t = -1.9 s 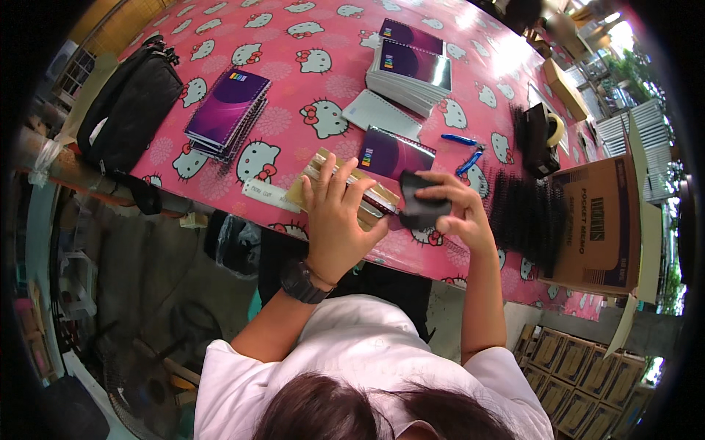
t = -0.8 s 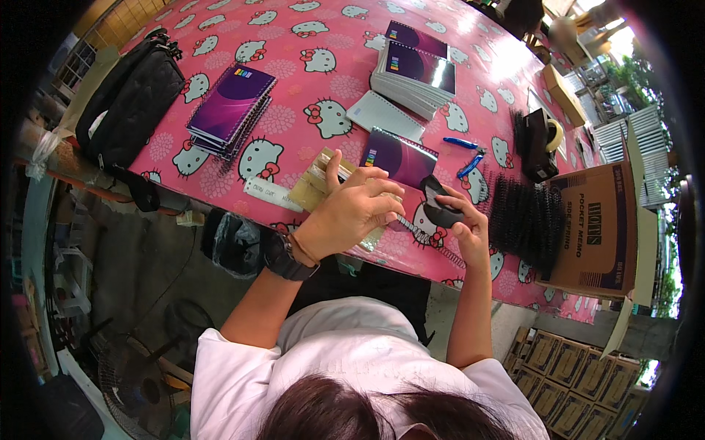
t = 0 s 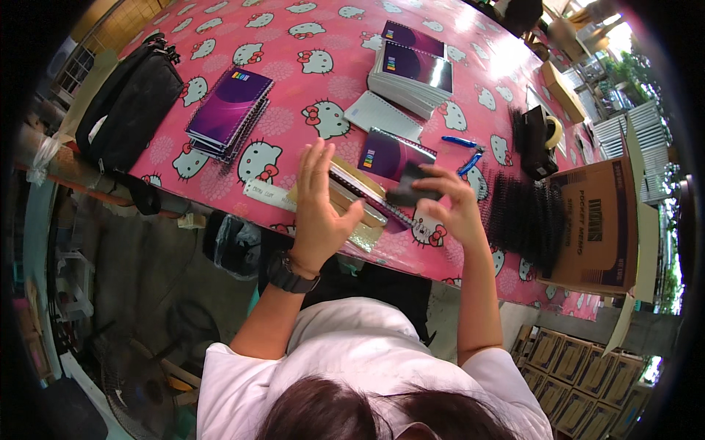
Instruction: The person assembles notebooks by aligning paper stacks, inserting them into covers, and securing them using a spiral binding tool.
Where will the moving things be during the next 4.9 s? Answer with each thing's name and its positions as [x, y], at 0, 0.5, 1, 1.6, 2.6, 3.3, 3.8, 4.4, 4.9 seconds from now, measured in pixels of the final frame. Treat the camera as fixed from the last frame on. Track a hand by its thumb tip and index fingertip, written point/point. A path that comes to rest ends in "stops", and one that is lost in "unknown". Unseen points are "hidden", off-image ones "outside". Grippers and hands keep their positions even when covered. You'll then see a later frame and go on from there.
black rubber pad: [413, 186] [397, 190] [409, 190] [405, 187] [392, 209] [421, 192] [397, 203] [382, 227] [396, 210]
purple spiral notebook: [369, 197] [364, 192] [376, 203] [366, 195] [360, 200] [364, 209] [347, 212] stops
black spiral coil: [380, 200] [371, 193] [392, 212] [380, 200] [410, 244] [404, 237] [401, 257] [393, 255] [387, 253]
left hand: [358, 199]/[338, 145] [348, 194]/[335, 153] [376, 215]/[381, 201] [357, 195]/[350, 152] [354, 208]/[358, 192] [347, 208]/[354, 194] [331, 219]/[332, 207] [333, 217]/[333, 207] [336, 217]/[331, 198]
right hand: [415, 221]/[415, 189] [412, 213]/[400, 187] [425, 208]/[401, 187] [414, 216]/[402, 190] [400, 244]/[390, 185] [432, 227]/[411, 184] [398, 245]/[389, 199] [388, 256]/[372, 210] [395, 247]/[384, 203]

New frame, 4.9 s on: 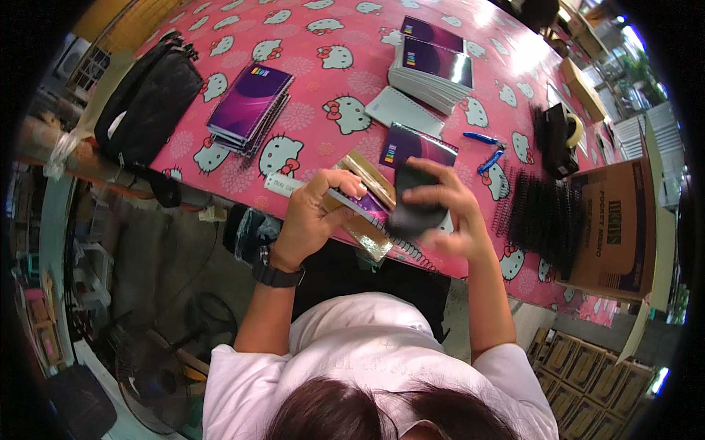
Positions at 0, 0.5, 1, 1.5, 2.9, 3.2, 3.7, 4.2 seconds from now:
black rubber pad: [415, 202] [418, 185] [423, 168] [420, 166] [486, 181] stops
purple spiral notebook: [363, 205] [373, 198] [393, 187] [390, 180] [408, 190] [419, 202] [417, 196] [242, 100]
black spiral coil: [405, 245] [407, 230] [413, 201] [399, 173] [420, 186] [424, 189] [424, 180] [222, 93]
left hand: [355, 209]/[350, 189] [365, 196]/[357, 162] [378, 176]/[374, 137] [370, 170]/[365, 131] [404, 184]/[405, 165] [415, 194]/[416, 183] [408, 174]/[403, 159] [218, 115]/[200, 107]
right hand: [414, 240]/[403, 195] [420, 217]/[410, 179] [422, 193]/[414, 168] [438, 188]/[408, 165] [429, 197]/[445, 171] [416, 198]/[427, 184] [428, 185]/[435, 167] [433, 150]/[438, 135]

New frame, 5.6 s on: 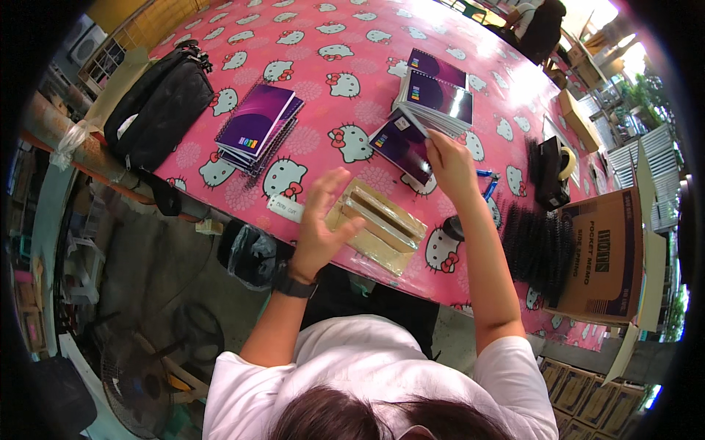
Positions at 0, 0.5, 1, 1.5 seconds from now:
unbound purple notebook: [415, 141] [394, 214] [395, 226] [380, 216]
left hand: [354, 210]/[343, 175] [352, 200]/[360, 186] [367, 209]/[369, 176] [371, 198]/[373, 184]
right hand: [421, 149]/[419, 136] [427, 238]/[446, 213] [427, 244]/[441, 219] [413, 223]/[405, 216]

